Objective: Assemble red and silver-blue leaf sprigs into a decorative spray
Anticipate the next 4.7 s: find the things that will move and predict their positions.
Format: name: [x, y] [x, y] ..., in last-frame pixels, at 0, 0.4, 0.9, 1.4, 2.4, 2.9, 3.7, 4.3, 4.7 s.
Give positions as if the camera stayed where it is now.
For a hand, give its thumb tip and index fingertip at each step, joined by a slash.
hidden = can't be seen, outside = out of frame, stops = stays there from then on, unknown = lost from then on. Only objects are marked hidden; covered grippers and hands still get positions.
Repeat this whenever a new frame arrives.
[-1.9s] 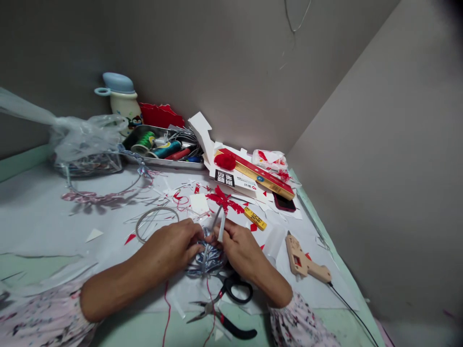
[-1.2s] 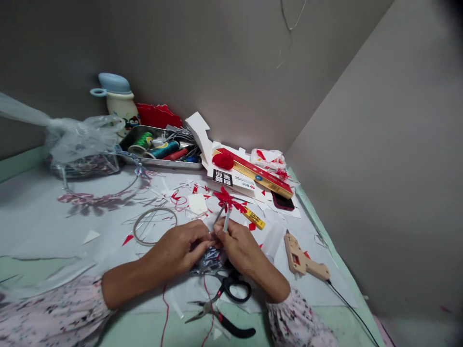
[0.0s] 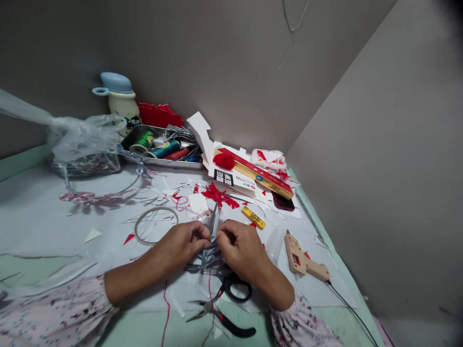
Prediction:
left hand: [210, 242]/[207, 244] [209, 239]/[205, 244] [211, 239]/[205, 246] [210, 238]/[205, 243] [202, 243]/[205, 240] [201, 239]/[208, 239] [205, 237]/[210, 236] stops
right hand: [220, 235]/[216, 244] [220, 225]/[213, 235] [217, 237]/[207, 238] [216, 240]/[214, 245] [215, 239]/[203, 235] [216, 240]/[205, 238] [218, 239]/[206, 233] [218, 239]/[209, 237] [217, 239]/[207, 239]

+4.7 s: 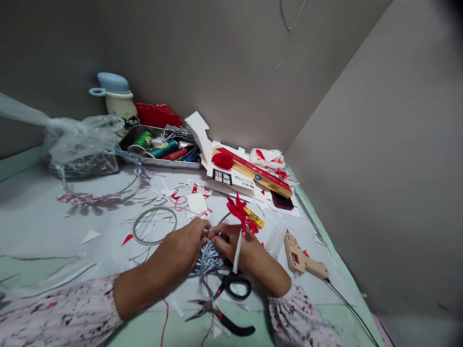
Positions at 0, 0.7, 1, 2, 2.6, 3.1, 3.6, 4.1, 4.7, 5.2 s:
left hand: [206, 240]/[209, 240] [205, 240]/[208, 244] [205, 237]/[206, 241] [209, 240]/[209, 242] [203, 240]/[210, 240] [198, 241]/[202, 247] [196, 240]/[202, 246] [193, 242]/[202, 249] [207, 240]/[211, 246] [208, 241]/[207, 245]
right hand: [215, 239]/[205, 239] [216, 242]/[205, 239] [216, 242]/[204, 238] [212, 236]/[207, 239] [222, 241]/[214, 242] [222, 242]/[218, 243] [217, 236]/[216, 241] [219, 237]/[217, 239] [220, 236]/[217, 240] [216, 235]/[214, 239]

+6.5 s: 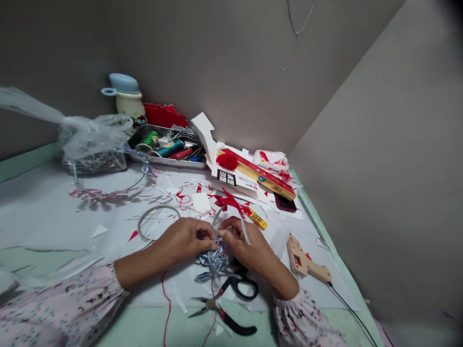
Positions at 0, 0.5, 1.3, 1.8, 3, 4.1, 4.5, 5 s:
left hand: [216, 245]/[213, 248] [216, 242]/[214, 246] [213, 241]/[213, 246] [212, 236]/[213, 244] [213, 231]/[213, 231] [215, 240]/[215, 247] [214, 240]/[211, 246] [212, 235]/[209, 242]
right hand: [222, 233]/[219, 234] [234, 228]/[228, 230] [230, 239]/[228, 238] [217, 241]/[215, 242] [213, 234]/[211, 244] [226, 233]/[221, 239] [224, 231]/[219, 238] [220, 232]/[214, 237]

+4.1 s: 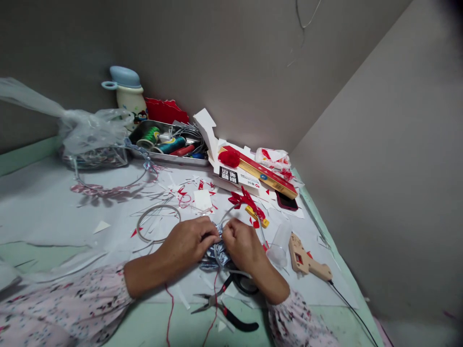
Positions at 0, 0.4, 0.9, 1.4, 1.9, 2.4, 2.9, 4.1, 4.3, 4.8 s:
left hand: [217, 238]/[217, 244] [216, 237]/[213, 243] [215, 232]/[212, 239] [211, 233]/[210, 240] [211, 235]/[209, 241] [210, 236]/[209, 241] [213, 234]/[208, 240] [213, 236]/[210, 241] [210, 236]/[210, 241] [209, 236]/[214, 239]
right hand: [228, 230]/[223, 236] [226, 228]/[221, 236] [222, 230]/[217, 234] [220, 236]/[216, 240] [216, 240]/[211, 239] [216, 239]/[214, 239] [220, 239]/[209, 236] [221, 239]/[215, 237] stops

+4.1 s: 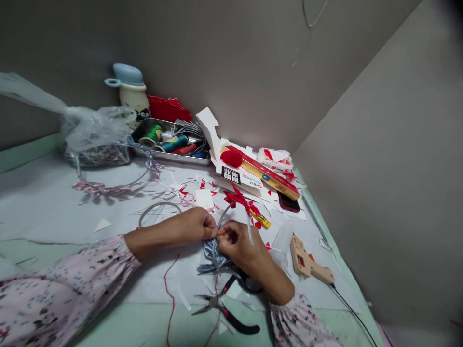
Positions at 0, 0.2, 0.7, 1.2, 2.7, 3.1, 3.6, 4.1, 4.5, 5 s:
headband with red and silver-blue leaf sprigs: [218, 233] [219, 233] [219, 234] [219, 234] [222, 227] [226, 230] [225, 224] [224, 222] [222, 224] [222, 234]
yellow lighter: [260, 218] [260, 218] [260, 218] [260, 218] [260, 218] [260, 218] [260, 218] [260, 218] [258, 217] [311, 217]
left hand: [215, 236]/[211, 241] [211, 236]/[212, 241] [210, 236]/[215, 240] [211, 236]/[215, 240] [205, 228]/[221, 224] [220, 233]/[225, 232] [216, 223]/[218, 228] [213, 219]/[214, 223] [206, 224]/[216, 222] [212, 234]/[219, 234]
right hand: [223, 240]/[217, 238] [224, 240]/[218, 238] [223, 240]/[219, 235] [223, 239]/[219, 234] [236, 230]/[229, 226] [239, 222]/[233, 221] [283, 249]/[272, 238] [288, 251]/[278, 242] [264, 218]/[263, 220] [311, 222]/[301, 214]

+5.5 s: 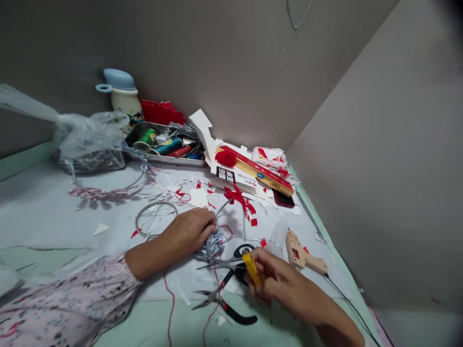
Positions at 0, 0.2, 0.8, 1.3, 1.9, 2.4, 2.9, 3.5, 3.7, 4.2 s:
yellow lighter: [252, 269] [241, 241] [220, 244] [225, 235] [225, 232] [223, 231] [222, 230] [221, 232] [225, 234] [273, 237]
left hand: [214, 226]/[214, 232] [214, 222]/[212, 228] [212, 216]/[210, 224] [213, 215]/[212, 223] [213, 211]/[211, 222] [212, 213]/[213, 218] [211, 214]/[214, 216] [207, 207]/[209, 212] [201, 198]/[199, 204] [199, 196]/[196, 199]
right hand: [263, 292]/[254, 280] [241, 249]/[240, 258] [216, 250]/[217, 243] [214, 239]/[227, 236] [221, 233]/[229, 233] [222, 234]/[229, 233] [221, 231]/[227, 233] [220, 238]/[226, 232] [223, 246]/[225, 237] [268, 243]/[274, 250]

